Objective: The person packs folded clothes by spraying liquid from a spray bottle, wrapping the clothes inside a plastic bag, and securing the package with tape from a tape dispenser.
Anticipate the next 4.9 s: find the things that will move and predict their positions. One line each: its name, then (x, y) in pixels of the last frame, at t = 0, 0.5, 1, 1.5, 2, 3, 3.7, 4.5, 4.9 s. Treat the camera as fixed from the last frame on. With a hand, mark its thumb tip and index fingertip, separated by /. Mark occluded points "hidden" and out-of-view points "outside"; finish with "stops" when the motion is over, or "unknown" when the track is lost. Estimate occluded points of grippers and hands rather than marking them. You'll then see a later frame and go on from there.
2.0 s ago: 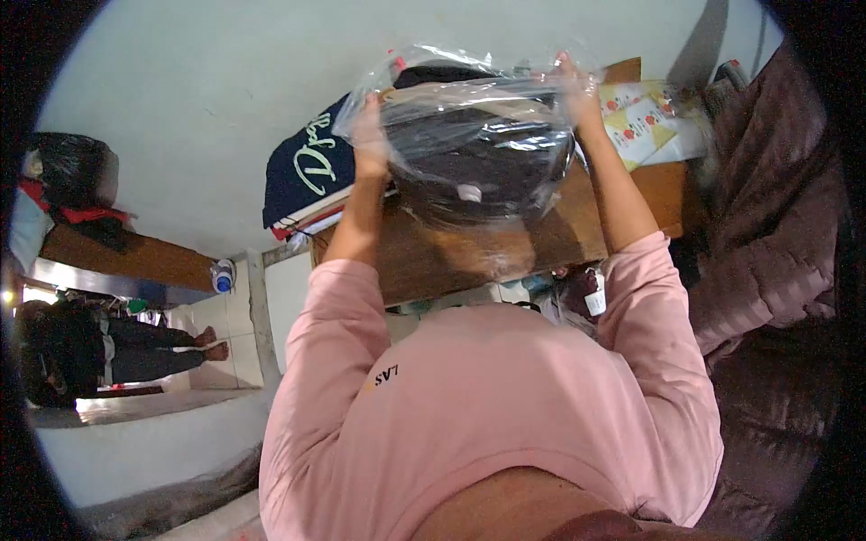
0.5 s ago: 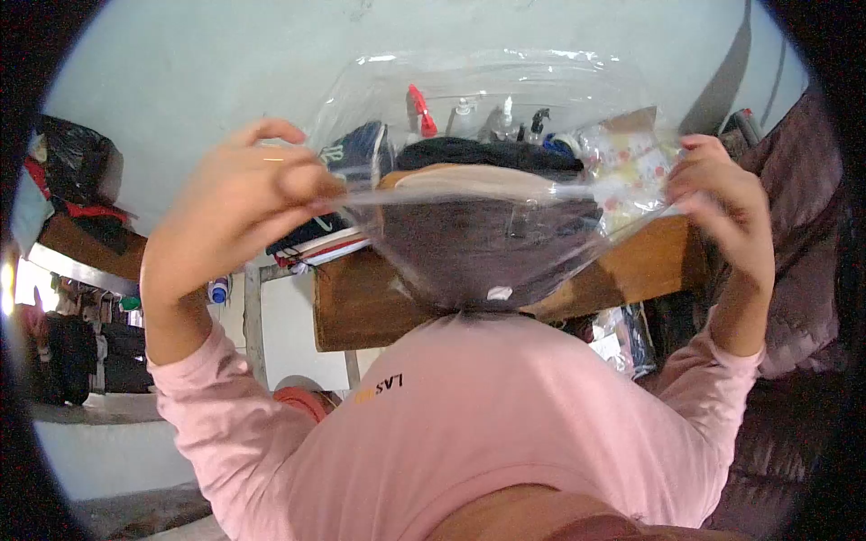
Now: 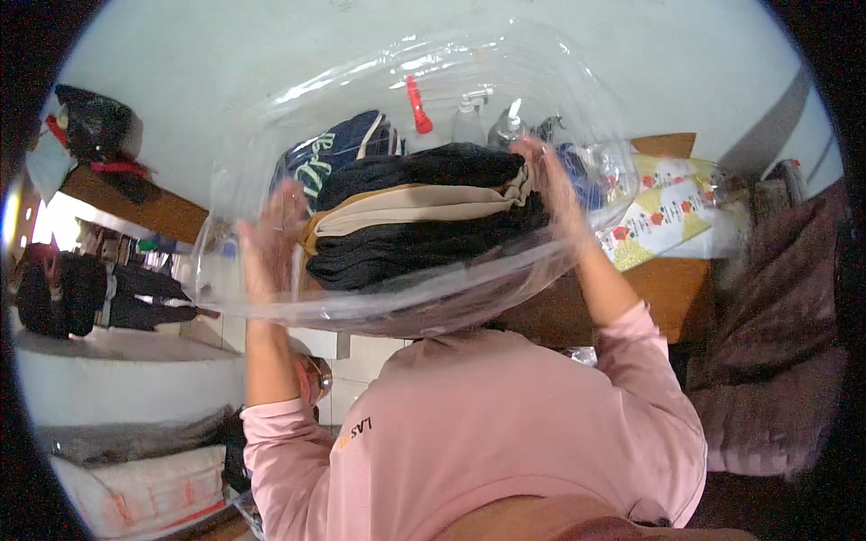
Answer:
clear plastic bag of folded clothes: (422, 216) (430, 215) (431, 223) (348, 265) (327, 286) (276, 302) (306, 291) (410, 251) (424, 215)
clear spray bottle with white trigger: (509, 128) (509, 128) (511, 146) (551, 169) (749, 358) (396, 373) (406, 409) (621, 179) (516, 120)
left hand: (231, 216)/(284, 181) (132, 211)/(127, 170) (361, 355)/(362, 319) (337, 392)/(319, 356) (383, 395)/(396, 397) (310, 379)/(326, 389) (331, 382)/(346, 385) (143, 258)/(122, 224) (218, 151)/(230, 124)
right hand: (542, 146)/(518, 142) (499, 135)/(530, 121) (499, 145)/(513, 135) (523, 147)/(537, 141) unknown

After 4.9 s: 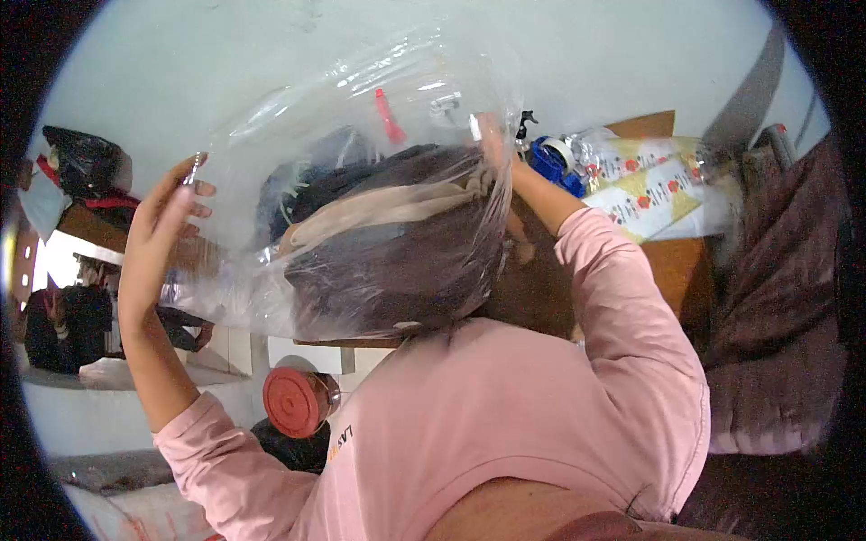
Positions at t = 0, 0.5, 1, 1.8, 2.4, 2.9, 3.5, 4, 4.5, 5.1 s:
clear plastic bag of folded clothes: (386, 227) (383, 228) (358, 260) (316, 313) (382, 265) (355, 258) (395, 253) (379, 262) (350, 290) (369, 278)
left hand: (189, 190)/(200, 162) (186, 150)/(184, 154) (148, 142)/(161, 126) (196, 198)/(191, 194) (397, 261)/(369, 194) (398, 266)/(367, 192) (402, 238)/(372, 177) (381, 214)/(372, 172) (298, 137)/(281, 85) (373, 314)/(377, 300)
right hand: (468, 138)/(475, 115) (476, 102)/(504, 67) outside (386, 317)/(346, 249) (414, 207)/(413, 142) (264, 75)/(246, 41) (476, 45)/(473, 18) (390, 262)/(389, 180) unknown

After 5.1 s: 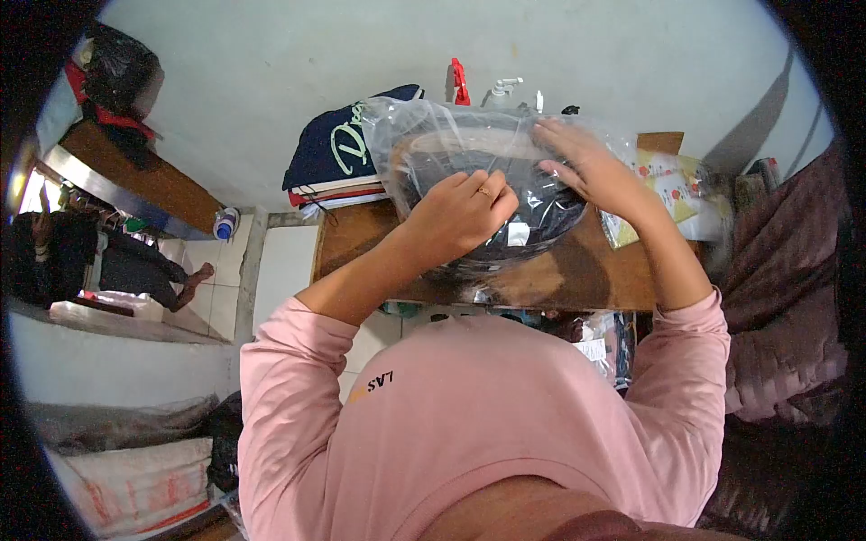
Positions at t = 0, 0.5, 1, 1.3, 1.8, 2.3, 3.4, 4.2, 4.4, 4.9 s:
clear plastic bag of folded clothes: (487, 183) (492, 184) (484, 183) (487, 186) (483, 178) (482, 173) (473, 182) (469, 176) (472, 178) (473, 169)
left hand: (491, 213)/(500, 199) (481, 224)/(504, 209) (454, 210)/(482, 202) (434, 185)/(432, 147) (479, 210)/(512, 190) (489, 199)/(507, 176) (478, 220)/(501, 212) (357, 126)/(356, 65) (365, 86)/(359, 53) (343, 80)/(343, 68)
right hand: (545, 171)/(538, 124) (577, 189)/(575, 155) (532, 248)/(527, 192) (530, 253)/(527, 205) (531, 254)/(529, 205) (509, 241)/(516, 182) (533, 243)/(530, 206) (647, 166)/(645, 145) (652, 144)/(652, 125) (662, 160)/(661, 147)

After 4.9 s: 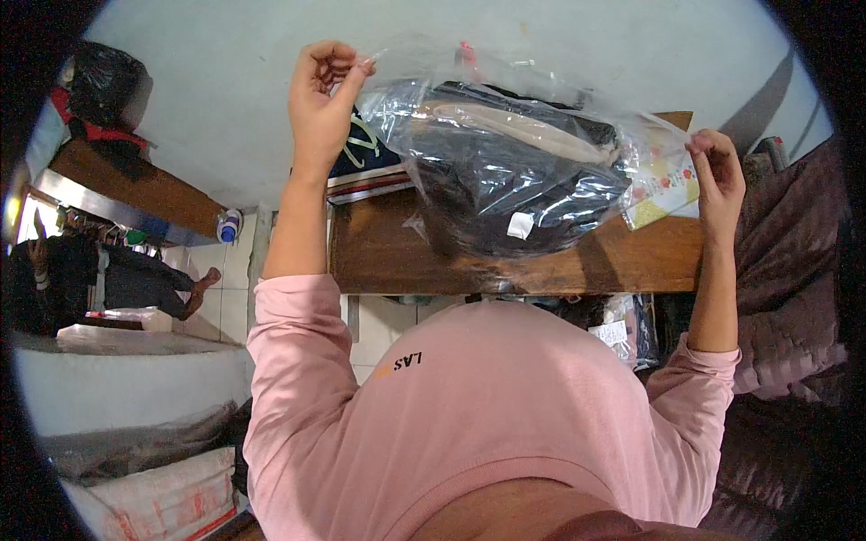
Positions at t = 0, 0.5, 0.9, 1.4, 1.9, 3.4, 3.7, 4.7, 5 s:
clear plastic bag of folded clothes: (514, 162) (517, 159) (518, 164) (517, 169) (517, 167) (522, 150) (537, 147) stops
left hand: (363, 67)/(361, 53) (361, 82)/(366, 72) (368, 114)/(387, 92) (408, 178)/(440, 138) (520, 180)/(529, 167) (540, 218)/(532, 170) (543, 221)/(538, 176) stops
right hand: (694, 151)/(694, 139) (694, 160)/(689, 144) (688, 186)/(683, 163) (658, 230)/(653, 204) (646, 240)/(648, 209) (569, 207)/(566, 168) (633, 176)/(652, 168) (602, 154)/(608, 155) (609, 165)/(611, 170)

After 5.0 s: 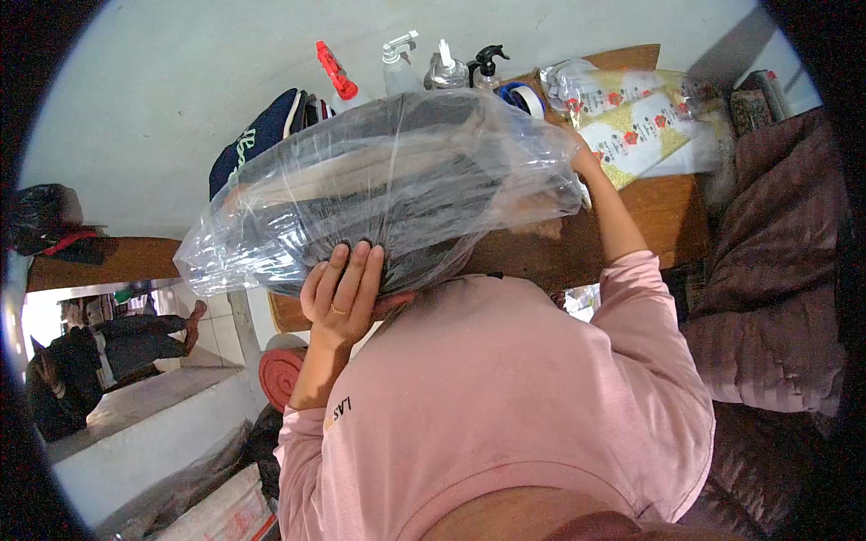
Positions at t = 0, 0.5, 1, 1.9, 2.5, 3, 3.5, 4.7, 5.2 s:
clear plastic bag of folded clothes: (382, 196) (381, 195) (354, 210) (319, 261) (332, 246) (365, 218) (379, 210) (378, 210) (324, 244)
strip of clear tape: hidden (574, 179) (600, 142) (388, 268) (412, 248) hidden hidden hidden hidden
strip of clear tape: hidden hidden hidden hidden hidden hidden hidden (569, 158) (367, 168)
left hand: (407, 289)/(378, 251) (405, 291)/(373, 250) (402, 290)/(375, 252) (402, 306)/(364, 273) (407, 308)/(374, 275) (411, 302)/(397, 279) (410, 303)/(400, 278) (404, 297)/(397, 275) (403, 315)/(394, 289)
right hand: (546, 136)/(552, 139) (563, 159)/(559, 172) (604, 123)/(596, 140) (383, 289)/(445, 282) (419, 261)/(475, 242) (573, 129)/(574, 130) (539, 126)/(550, 122) (572, 151)/(572, 165) (359, 179)/(388, 239)

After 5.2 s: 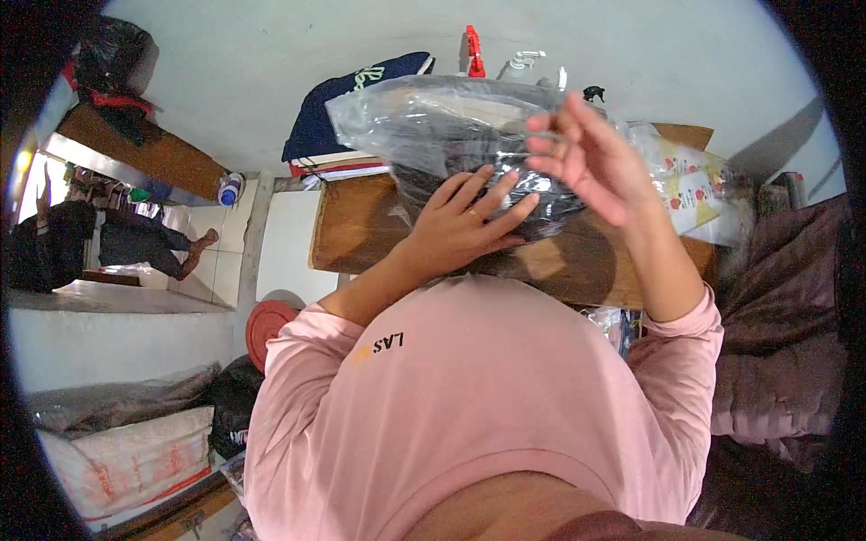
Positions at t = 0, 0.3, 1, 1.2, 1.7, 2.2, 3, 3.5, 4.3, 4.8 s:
clear plastic bag of folded clothes: (480, 151) (467, 155) (437, 154) (438, 154) (441, 154) (450, 151) (462, 152) (508, 163) (531, 195) (536, 185)
strip of clear tape: (566, 103) (544, 117) (422, 165) (419, 172) (418, 173) (424, 171) hidden hidden hidden hidden
left hand: (515, 240)/(534, 203) (429, 193)/(454, 158) (385, 193)/(395, 172) (388, 191)/(397, 170) (384, 189)/(402, 162) (387, 193)/(408, 166) (352, 126)/(349, 100) (423, 170)/(430, 150) (568, 192)/(589, 143) (567, 224)/(599, 179)
right hand: (586, 97)/(589, 138) (554, 111)/(550, 145) (405, 169)/(449, 197) (402, 175)/(449, 195) (404, 179)/(448, 197) (427, 177)/(469, 193) (445, 231)/(464, 158) (556, 240)/(584, 182) (586, 245)/(615, 219) (575, 228)/(578, 219)

